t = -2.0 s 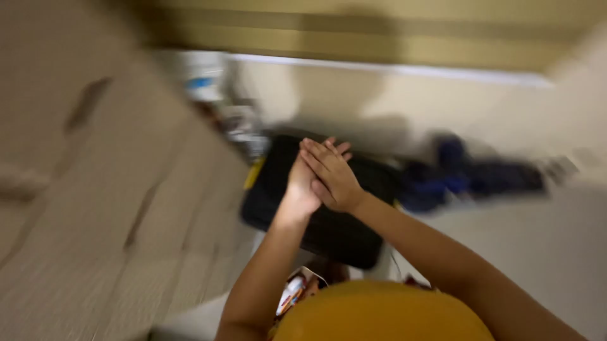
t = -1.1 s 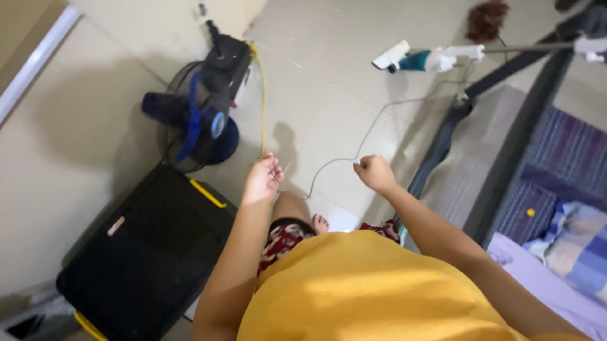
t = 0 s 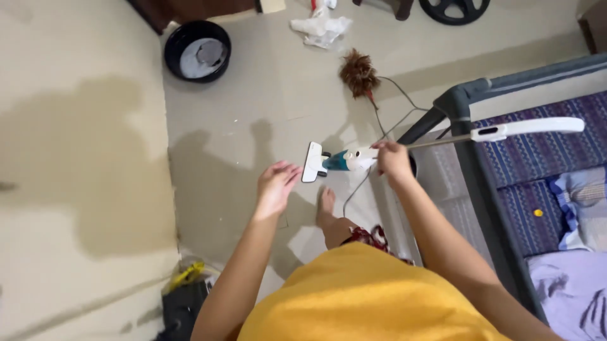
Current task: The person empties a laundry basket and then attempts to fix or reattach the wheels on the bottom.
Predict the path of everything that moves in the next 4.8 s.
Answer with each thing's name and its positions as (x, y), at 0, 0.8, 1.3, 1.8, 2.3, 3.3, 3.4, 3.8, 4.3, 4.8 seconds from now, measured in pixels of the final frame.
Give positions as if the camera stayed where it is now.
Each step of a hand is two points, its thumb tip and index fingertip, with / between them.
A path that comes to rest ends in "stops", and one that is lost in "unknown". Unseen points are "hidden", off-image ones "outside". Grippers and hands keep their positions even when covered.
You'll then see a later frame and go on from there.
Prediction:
left hand: (287, 170)/(285, 163) (338, 69)/(340, 70) (371, 8)/(367, 9) outside outside outside outside outside outside outside
right hand: (381, 143)/(374, 146) (422, 74)/(413, 91) (437, 38)/(423, 51) (529, 68)/(532, 68) outside outside outside outside outside outside

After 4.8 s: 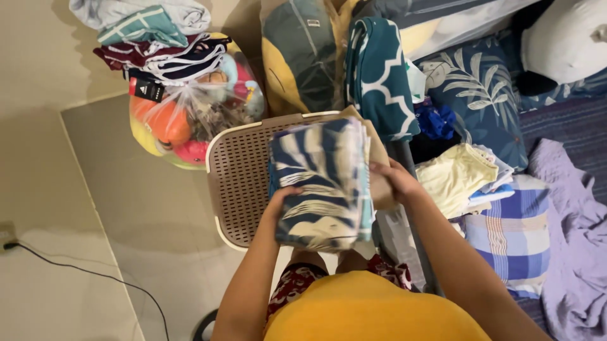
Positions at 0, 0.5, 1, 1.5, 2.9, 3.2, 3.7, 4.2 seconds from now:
stack of folded clothes with leaf-print top: (324, 182) (318, 183) (300, 188) (292, 188) (306, 170) (414, 165) (407, 184) (450, 152)
small bright blue garment: (273, 178) (273, 178) (273, 178) (273, 178) (273, 178) (273, 178) (273, 178) (288, 188)
left hand: (300, 191)/(307, 185) (287, 186)/(258, 169) (317, 198)/(281, 183) (261, 204)/(257, 196) (314, 187)/(288, 167) (417, 176)/(412, 143) (460, 206)/(441, 165) (287, 185)/(285, 177)
right hand: (372, 168)/(368, 160) (354, 178)/(350, 149) (330, 164)/(324, 153) (345, 161)/(335, 149) (328, 194)/(347, 141) (442, 191)/(433, 143) (440, 192)/(429, 180) (481, 182)/(464, 169)

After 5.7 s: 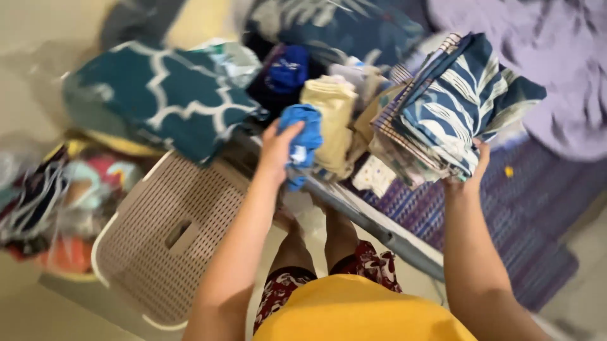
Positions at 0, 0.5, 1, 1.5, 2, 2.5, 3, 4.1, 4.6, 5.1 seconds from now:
taupe perforated basket lid: (175, 237) (175, 237) (175, 237) (175, 237) (175, 237) (202, 227) (202, 220) hidden hidden hidden
stack of folded clothes with leaf-print top: (451, 109) (425, 207) (411, 214) (433, 198) stops
small bright blue garment: (302, 140) (384, 173) (397, 183) stops
teal cloth with white lattice pattern: (166, 95) (166, 95) (166, 95) (166, 95) (166, 95) (249, 56) (268, 56) stops
left hand: (301, 124)/(299, 117) (366, 164)/(367, 166) (371, 182)/(370, 181) (366, 163)/(367, 152) (232, 188)/(226, 176) (229, 213)/(219, 211) (229, 211)/(221, 208) unknown
right hand: (469, 135)/(454, 127) (438, 220)/(433, 215) (424, 225)/(433, 222) (411, 176)/(428, 161) (250, 139)/(231, 96) (344, 44)/(348, 18) (255, 100)/(259, 68) (267, 160)/(257, 153) (298, 202)/(284, 189) (300, 215)/(288, 209)

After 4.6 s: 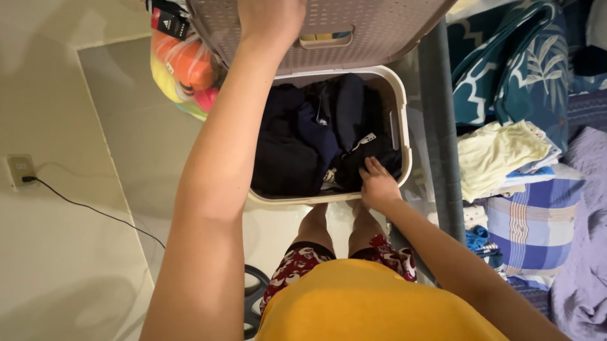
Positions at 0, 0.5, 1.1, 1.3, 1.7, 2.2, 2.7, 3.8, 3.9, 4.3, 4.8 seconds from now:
taupe woven laundry basket: (324, 140) (324, 140) (324, 140) (324, 140) (325, 174) (340, 169) (332, 137) (331, 143) (330, 144) (334, 147) (256, 144)
taupe perforated basket lid: hidden hidden (320, 115) (320, 124) (316, 124) (334, 115) (362, 119) (367, 130) (361, 130) (328, 138) (234, 132)
right hand: (366, 187)/(362, 168) (365, 197)/(359, 185) (420, 148)/(409, 149) (415, 141)/(400, 145) (416, 135)/(400, 139) (417, 105)/(423, 104) (455, 109)/(468, 108) (464, 122)/(486, 148) (456, 116)/(482, 138) (412, 92)/(436, 100) (303, 58)/(332, 62)

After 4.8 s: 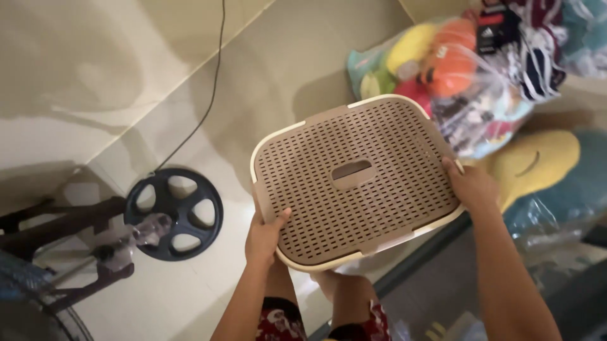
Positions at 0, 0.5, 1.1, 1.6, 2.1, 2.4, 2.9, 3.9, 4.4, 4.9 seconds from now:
taupe woven laundry basket: (358, 199) (315, 153) (280, 110) (275, 100) (276, 104) (271, 92) (286, 118) (253, 58) (280, 72) (302, 97)
taupe perforated basket lid: (354, 178) (307, 123) (275, 79) (264, 75) (260, 74) (259, 60) (258, 77) (183, 8) (222, 12) hidden
left hand: (288, 209)/(275, 202) (244, 155)/(248, 165) (224, 103)/(231, 111) (219, 95)/(226, 105) (218, 103)/(218, 112) (241, 74)/(239, 83) (247, 73)/(231, 67) (240, 44)/(219, 27) (317, 129)/(302, 102) (323, 124)/(305, 98)
right hand: (447, 160)/(459, 176) (387, 97)/(407, 108) (338, 47)/(346, 53) (316, 44)/(326, 47) (306, 40)/(319, 45) (322, 67)/(331, 68) (362, 197)/(357, 204) (332, 144)/(337, 143) (338, 178)/(335, 172) (367, 154)/(364, 152)

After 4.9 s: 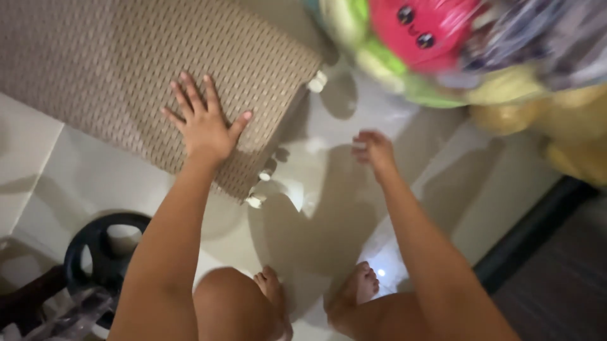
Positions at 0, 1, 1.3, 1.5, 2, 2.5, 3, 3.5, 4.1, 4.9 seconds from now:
taupe woven laundry basket: (171, 81) (180, 121) (186, 116) (186, 119) stops
left hand: (252, 116)/(204, 78) (248, 120)/(207, 84) (247, 119)/(205, 83) (245, 119)/(203, 83) (244, 118)/(203, 81) (243, 119)/(203, 84) (242, 117)/(203, 83) stops
right hand: (363, 139)/(359, 134) (326, 99)/(324, 91) (320, 83)/(319, 85) (324, 90)/(319, 88) (312, 89)/(318, 90) (320, 89)/(321, 95) (319, 87)/(315, 89) (323, 88)/(319, 91) (321, 90)/(319, 95) (315, 89)/(316, 91)

